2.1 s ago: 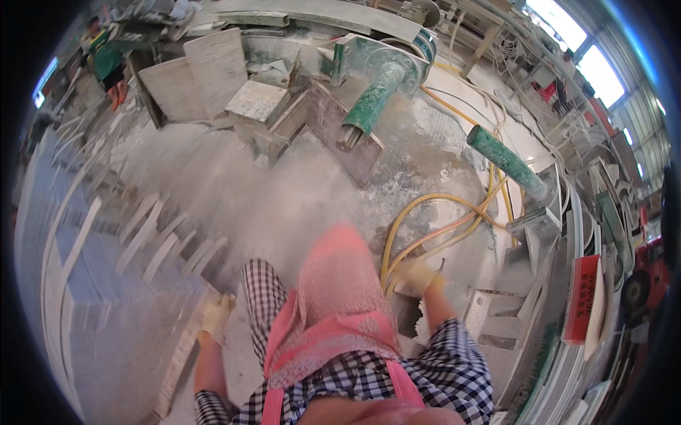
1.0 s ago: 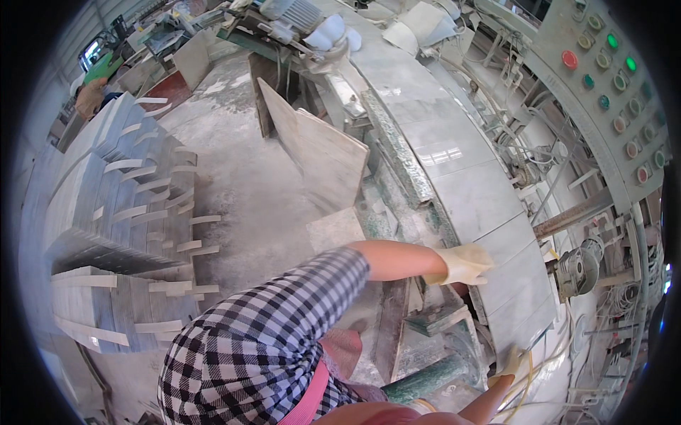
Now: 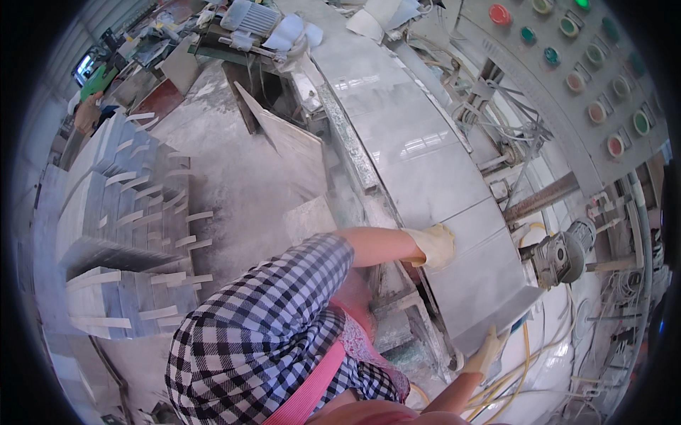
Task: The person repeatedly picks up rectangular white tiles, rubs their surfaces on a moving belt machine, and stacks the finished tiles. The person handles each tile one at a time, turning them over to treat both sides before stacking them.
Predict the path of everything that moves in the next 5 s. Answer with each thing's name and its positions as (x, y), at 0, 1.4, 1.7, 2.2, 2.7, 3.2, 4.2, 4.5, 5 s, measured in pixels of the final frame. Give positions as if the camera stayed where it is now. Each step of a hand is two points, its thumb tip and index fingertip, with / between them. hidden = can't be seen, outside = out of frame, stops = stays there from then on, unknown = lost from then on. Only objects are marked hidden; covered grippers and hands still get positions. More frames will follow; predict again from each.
bunch of white rectangular tiles: (496, 321) (509, 291) (511, 301) (521, 285) (508, 273) (517, 248) (521, 256) stops
left hand: (434, 260)/(439, 250) (513, 267)/(506, 261) (505, 287)/(511, 276) (497, 276)/(509, 245) (507, 249)/(499, 242) (475, 233)/(490, 200) (487, 205)/(491, 184) (472, 200)/(476, 172) (500, 211)/(501, 204)
right hand: (495, 326)/(508, 320) (503, 298)/(507, 297) (503, 296)/(515, 289) (501, 299)/(518, 299) (501, 277)/(514, 276) (500, 270)/(510, 267) (515, 262)/(531, 266) (513, 261)/(529, 266) (517, 257)/(534, 264)

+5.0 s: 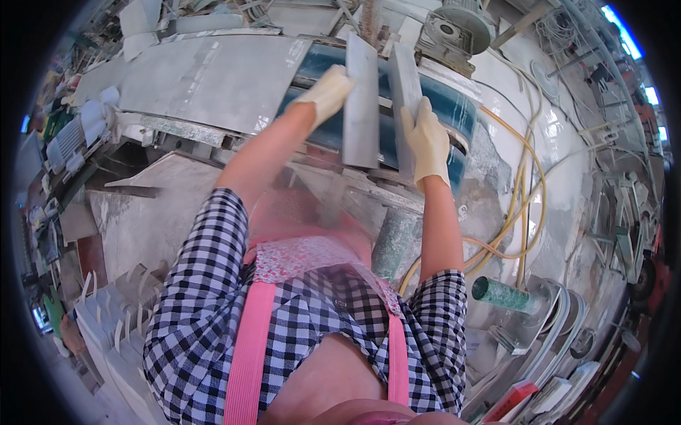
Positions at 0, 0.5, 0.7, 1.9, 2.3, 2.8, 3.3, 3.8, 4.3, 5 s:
bunch of white rectangular tiles: (405, 101) (404, 106) (394, 113) (379, 122) (384, 114) (395, 103) (211, 197) (88, 293) (125, 395) (118, 416)
left hand: (351, 88)/(349, 81) (400, 62)/(422, 55) (376, 71)/(381, 68) (324, 125)/(325, 90) (326, 128)/(320, 92) (343, 111)/(337, 87) (182, 232)/(194, 222) (91, 325)/(109, 338) (152, 422)/(157, 422) outside
right hand: (402, 110)/(427, 100) (396, 119)/(420, 106) (394, 124)/(415, 95) (427, 147)/(445, 128) (426, 147)/(442, 139) (445, 133)/(444, 138) (195, 136)/(217, 126) (59, 236)/(70, 228) (86, 361)/(83, 350) (90, 393)/(88, 382)

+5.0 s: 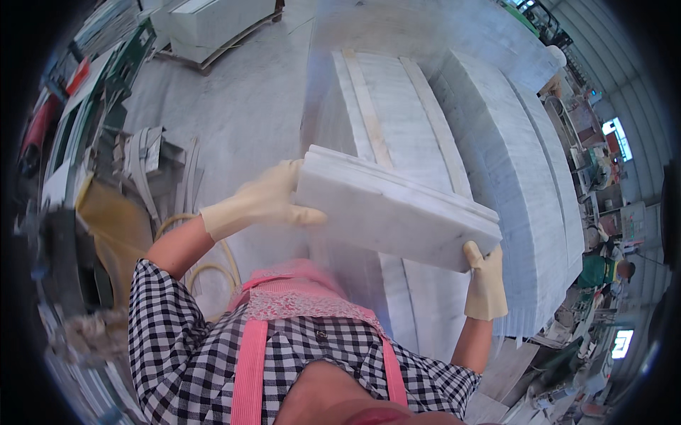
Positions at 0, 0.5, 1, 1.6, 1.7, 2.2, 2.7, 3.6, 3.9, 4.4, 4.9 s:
bunch of white rectangular tiles: (396, 210) (377, 65) (370, 41) (372, 40) (370, 41) (373, 92) (371, 69) (370, 93) (372, 93) (380, 86) (413, 62)
left hand: (322, 215)/(329, 171) (327, 98)/(322, 79) (330, 73)/(323, 53) (319, 92)/(310, 99) (320, 92)/(311, 99) (313, 93)/(308, 80) (316, 98)/(320, 74) (330, 137)/(301, 117) (344, 134)/(300, 121) (334, 137)/(306, 125) (297, 108)/(293, 98)
right hand: (466, 241)/(473, 216) (430, 106)/(437, 99) (415, 60)/(411, 53) (429, 42)/(425, 56) (425, 40)/(425, 57) (430, 58)/(425, 75) (433, 69)/(429, 84) (444, 88)/(429, 103) (445, 89)/(433, 103) (442, 90)/(434, 102) (433, 101)/(429, 103)

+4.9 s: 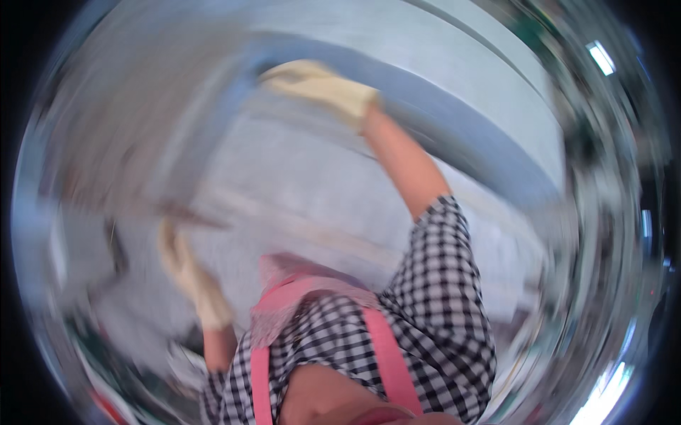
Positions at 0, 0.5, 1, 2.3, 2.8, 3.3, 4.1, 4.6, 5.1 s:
left hand: (181, 225)/(171, 212) (364, 204)/(380, 202) (462, 382)/(469, 377) (562, 241)/(559, 248) (574, 246)/(571, 247) (587, 250)/(583, 251) (583, 280)/(590, 270) (593, 272)/(592, 268) (594, 277)/(594, 271)
right hand: (274, 92)/(277, 81) (414, 337)/(415, 308) (453, 365)/(443, 355) (571, 296)/(566, 292) (578, 288)/(577, 291) (582, 286)/(580, 287) (585, 294)/(587, 294) (588, 293)/(589, 293) (593, 283)/(593, 284)

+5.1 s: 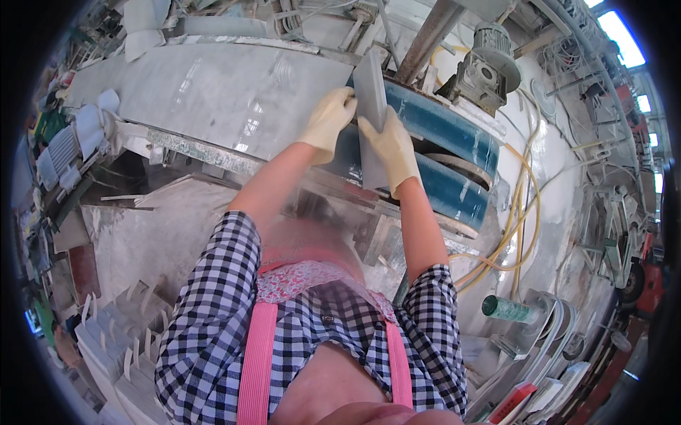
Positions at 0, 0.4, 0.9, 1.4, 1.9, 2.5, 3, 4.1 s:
bunch of white rectangular tiles: (371, 115) (368, 99) (350, 99) (352, 77) (360, 86) (365, 70) (371, 69) (377, 50)
left hand: (358, 108)/(350, 92) (334, 112)/(321, 82) (324, 88)/(329, 87) (301, 95)/(284, 68) (296, 81)/(296, 76) (274, 78)/(259, 57) (269, 53)/(267, 53) (251, 62)/(241, 52)
right hand: (369, 124)/(386, 106) (365, 130)/(385, 106) (353, 106)/(371, 84) (355, 109)/(374, 86) (358, 96)/(378, 83) (362, 99)/(388, 81) (366, 93)/(387, 86) (376, 94)/(406, 75)

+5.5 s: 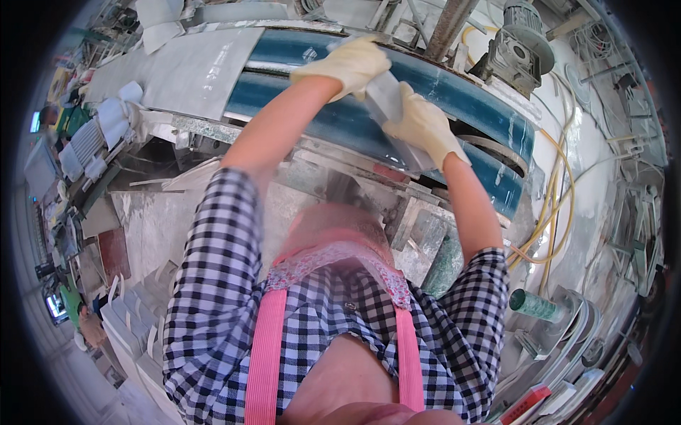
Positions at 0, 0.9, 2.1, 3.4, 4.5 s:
bunch of white rectangular tiles: (388, 108) (382, 123) (366, 100) outside outside
left hand: (363, 92)/(373, 71) (329, 125)/(323, 79) (318, 126)/(320, 101) outside outside
right hand: (391, 127)/(404, 94) (426, 158)/(465, 126) (363, 136)/(382, 113) (206, 420)/(198, 408) outside

